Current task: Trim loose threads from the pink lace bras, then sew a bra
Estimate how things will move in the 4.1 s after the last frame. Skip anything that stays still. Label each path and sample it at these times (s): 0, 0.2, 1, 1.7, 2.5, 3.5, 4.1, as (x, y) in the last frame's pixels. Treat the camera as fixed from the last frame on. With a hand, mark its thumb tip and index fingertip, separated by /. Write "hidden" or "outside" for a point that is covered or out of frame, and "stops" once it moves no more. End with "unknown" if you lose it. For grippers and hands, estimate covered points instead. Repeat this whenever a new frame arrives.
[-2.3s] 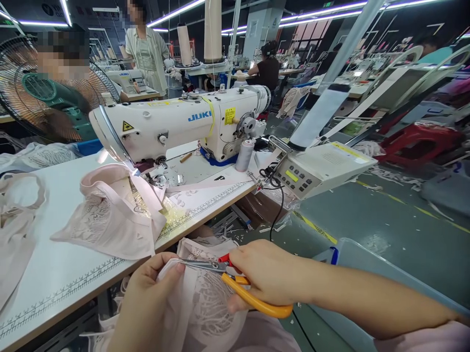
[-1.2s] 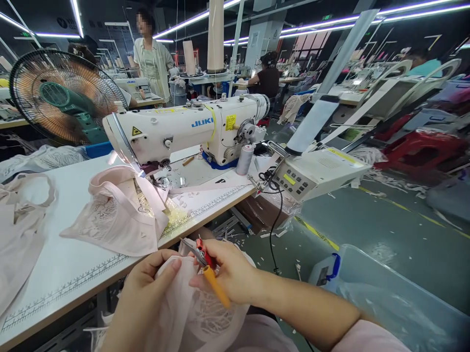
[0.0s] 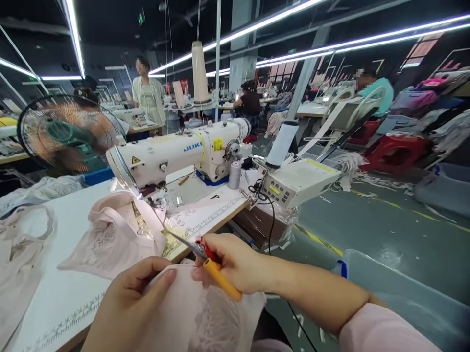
orange and red handled scissors: (206, 260) (204, 230) (213, 259) (212, 269) (222, 262) (238, 273) (239, 273)
pink lace bra: (198, 313) (207, 292) (203, 307) (209, 309) (209, 302) stops
left hand: (178, 268)/(172, 273) (181, 250)/(172, 252) (193, 267)/(189, 275) (202, 282)/(204, 279) (204, 272)/(206, 277) (205, 274)/(204, 285) (205, 277)/(204, 287)
right hand: (187, 282)/(209, 266) (190, 259)/(209, 239) (203, 278)/(211, 270) (208, 282)/(222, 268) (221, 294)/(229, 263) (240, 288)/(248, 271) (243, 291)/(249, 272)

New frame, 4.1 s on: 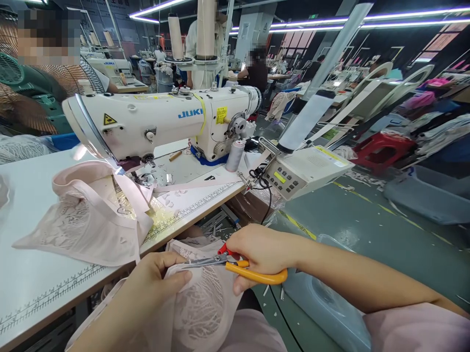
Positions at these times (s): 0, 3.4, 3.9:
orange and red handled scissors: (232, 264) (156, 206) (117, 225)
pink lace bra: (91, 220) (74, 246) (70, 250)
left hand: (195, 272)/(193, 282) (28, 220)/(46, 201) (38, 220)/(57, 217)
right hand: (235, 284)/(243, 263) (154, 214)/(158, 211) (123, 239)/(128, 222)

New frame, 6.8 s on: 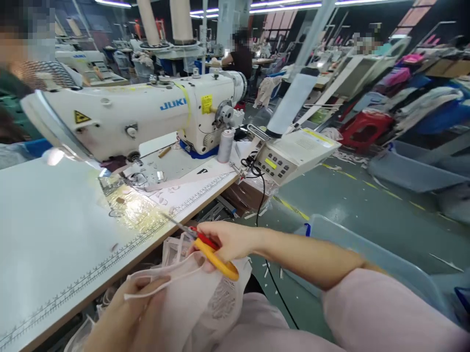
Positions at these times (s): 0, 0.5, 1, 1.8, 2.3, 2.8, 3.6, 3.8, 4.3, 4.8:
orange and red handled scissors: (202, 244) (205, 250) (208, 254) (206, 255) (203, 267) (186, 291) (186, 284) (200, 269) (227, 274) (226, 273)
pink lace bra: (192, 298) (174, 316) (177, 317) (175, 330) (173, 334) (189, 344) (174, 328) (186, 323) (204, 308) (200, 308)
left hand: (161, 292)/(173, 279) (145, 289)/(120, 271) (150, 296)/(147, 281) (144, 306)/(151, 299) (137, 317)/(140, 309) unknown
right hand: (204, 278)/(200, 252) (187, 273)/(194, 258) (188, 267)/(200, 261) (185, 275)/(196, 263) (178, 295)/(191, 273) (175, 309)/(187, 290) (183, 301)/(195, 284) (190, 297)/(200, 282) (229, 313)/(233, 288) (230, 318)/(239, 278)

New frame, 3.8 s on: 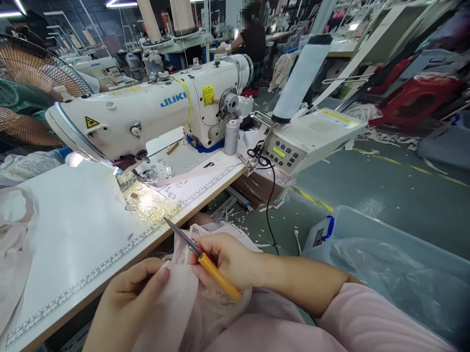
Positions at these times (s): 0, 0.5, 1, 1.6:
orange and red handled scissors: (202, 257) (230, 263) stops
pink lace bra: (187, 303) (205, 292) stops
left hand: (172, 267)/(171, 269) (193, 259)/(194, 272) (191, 256)/(193, 275) (191, 257)/(191, 278)
right hand: (192, 281)/(202, 269) (230, 299)/(236, 277) (231, 303)/(242, 268) (228, 278)/(242, 263)

